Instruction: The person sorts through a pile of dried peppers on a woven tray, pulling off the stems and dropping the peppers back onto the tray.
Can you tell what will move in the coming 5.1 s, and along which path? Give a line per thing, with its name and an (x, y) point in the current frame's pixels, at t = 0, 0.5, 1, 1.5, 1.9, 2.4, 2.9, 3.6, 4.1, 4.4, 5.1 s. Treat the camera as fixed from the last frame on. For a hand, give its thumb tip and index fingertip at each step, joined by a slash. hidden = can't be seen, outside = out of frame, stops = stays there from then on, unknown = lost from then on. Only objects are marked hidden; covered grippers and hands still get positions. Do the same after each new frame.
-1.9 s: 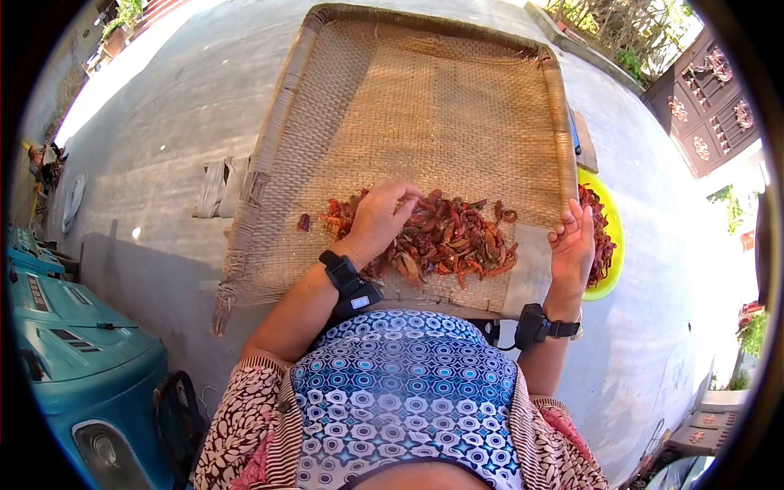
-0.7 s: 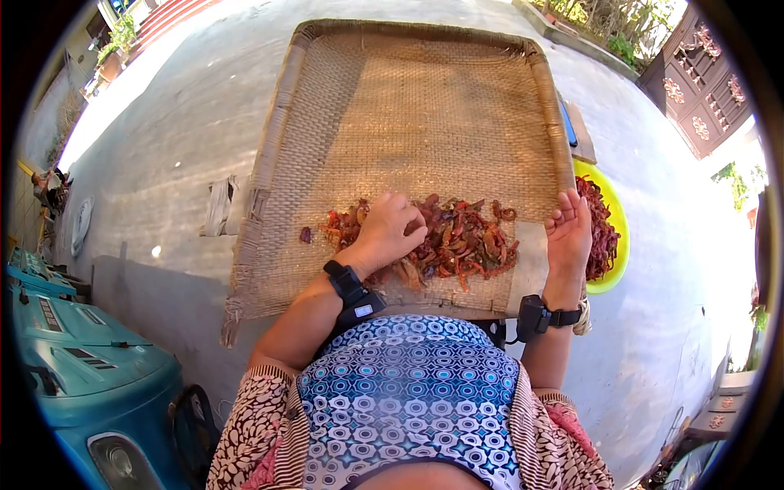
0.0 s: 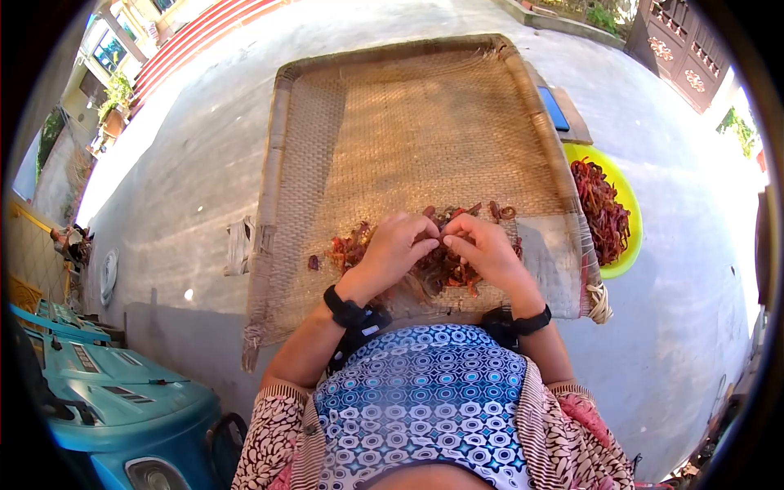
red dried pepper: hidden (430, 226) (442, 224) (584, 171) hidden hidden hidden hidden hidden hidden hidden
left hand: (434, 245)/(432, 238) (430, 234)/(430, 222) (433, 220)/(431, 221) (419, 216)/(414, 207) (425, 217)/(417, 210) (445, 231)/(444, 222) (441, 243)/(444, 231) (431, 232)/(428, 228) (405, 286)/(412, 271) (408, 262)/(408, 253) (411, 255)/(408, 247)
right hand: (447, 241)/(448, 234) (584, 194)/(572, 186) (451, 237)/(452, 229) (582, 184)/(565, 176) (509, 202)/(499, 201) (483, 215)/(480, 214) (560, 196)/(548, 189) (453, 242)/(459, 238) (570, 194)/(562, 190) (506, 243)/(508, 234) (476, 251)/(476, 243)

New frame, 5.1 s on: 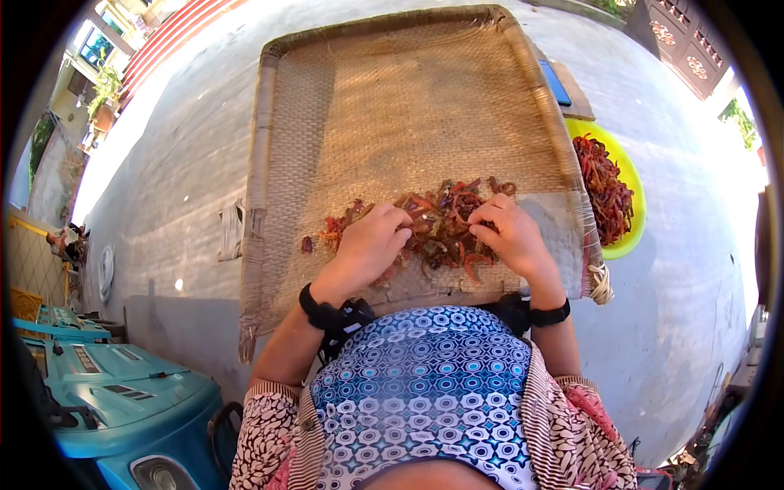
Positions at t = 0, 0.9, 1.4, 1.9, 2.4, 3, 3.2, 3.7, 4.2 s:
left hand: (407, 234)/(404, 225) (425, 237)/(427, 229) (414, 242)/(413, 235) (427, 243)/(428, 236) (422, 240)/(426, 232) (416, 229)/(418, 224) (421, 230)/(424, 226) (417, 239)/(420, 225) (415, 246)/(413, 232)
right hand: (476, 229)/(475, 220) (442, 223)/(438, 217) (515, 178)/(508, 178) (443, 244)/(442, 241) (454, 232)/(455, 236) (494, 204)/(481, 209) (440, 247)/(439, 251) (572, 171)/(553, 171) (471, 246)/(471, 234)

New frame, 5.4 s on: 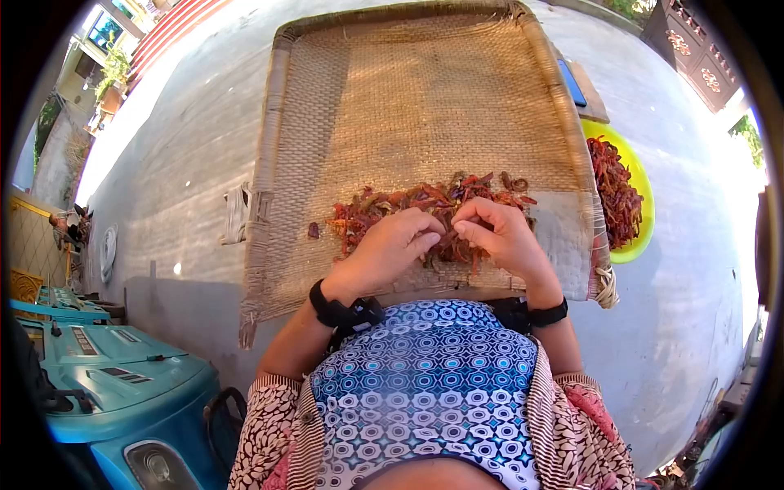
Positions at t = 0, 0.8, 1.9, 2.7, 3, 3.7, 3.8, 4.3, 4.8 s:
long dark red dried pepper: hidden hidden hidden (387, 223) (397, 218) (500, 165) (569, 153) hidden hidden
left hand: (435, 238)/(438, 227) (358, 219)/(358, 210) (418, 228)/(420, 223) (382, 229)/(381, 219) (392, 227)/(387, 221) (388, 217)/(382, 208) (381, 214)/(371, 207) (389, 211)/(385, 201) (391, 209)/(390, 201)
right hand: (459, 224)/(457, 216) (542, 181)/(525, 176) (438, 236)/(435, 220) (597, 179)/(573, 166) (449, 218)/(444, 206) (517, 173)/(499, 181) (580, 170)/(556, 164) (540, 173)/(524, 169) (452, 204)/(447, 201)

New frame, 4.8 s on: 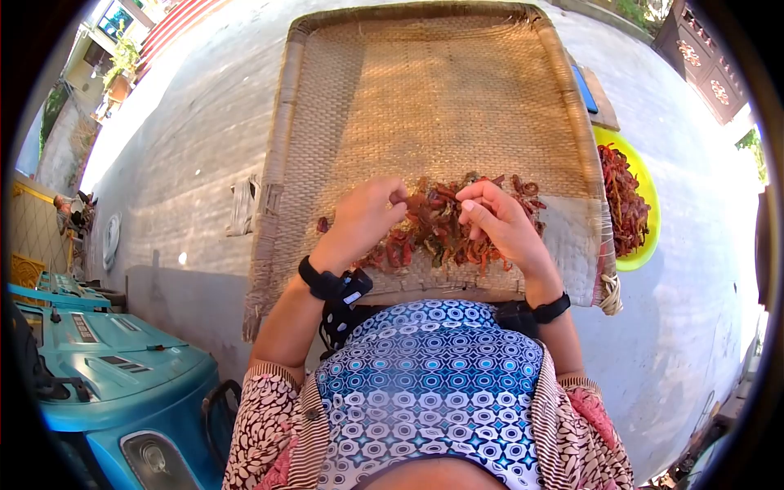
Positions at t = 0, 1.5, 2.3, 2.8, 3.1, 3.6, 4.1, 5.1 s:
olive green dried pepper: hidden hidden hidden hidden hidden hidden (435, 216) (509, 180)
left hand: (403, 207)/(402, 199) (400, 215)/(403, 198) (394, 211)/(385, 200) (417, 227)/(412, 218) (414, 232)/(412, 218) (412, 226)/(415, 215) (423, 215)/(425, 208) (431, 221)/(429, 211)
right hand: (465, 205)/(459, 201) (602, 176)/(580, 168) (469, 216)/(460, 214) (462, 221)/(454, 221) (462, 223)/(455, 222) (459, 221)/(455, 216) (477, 208)/(475, 209) (527, 188)/(520, 189)

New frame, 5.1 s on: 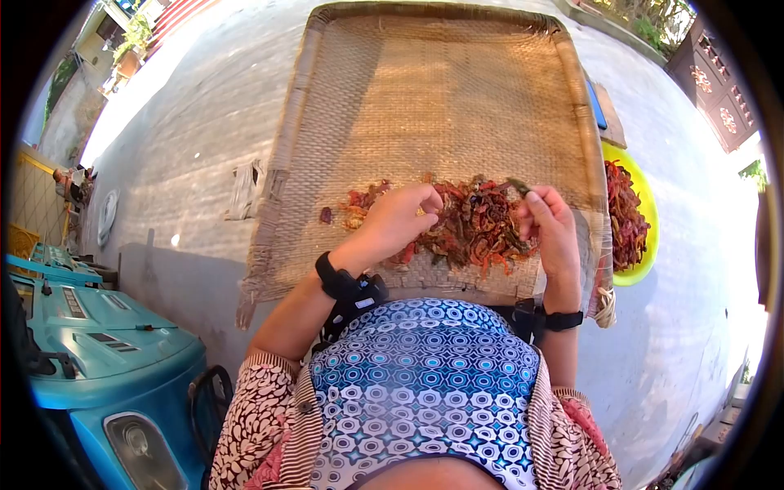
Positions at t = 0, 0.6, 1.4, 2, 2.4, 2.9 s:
long orange-red dried pepper: hidden hidden hidden (456, 225) (482, 198) hidden
left hand: (437, 219)/(436, 209) (432, 223)/(426, 217) (430, 227)/(433, 217) (437, 227)/(436, 223) (445, 231)/(443, 217) (448, 253)/(442, 241)
right hand: (535, 196)/(527, 196) (534, 195)/(522, 189) (512, 196)/(507, 194) (499, 220)/(493, 220) (511, 207)/(505, 214) (555, 201)/(541, 194)

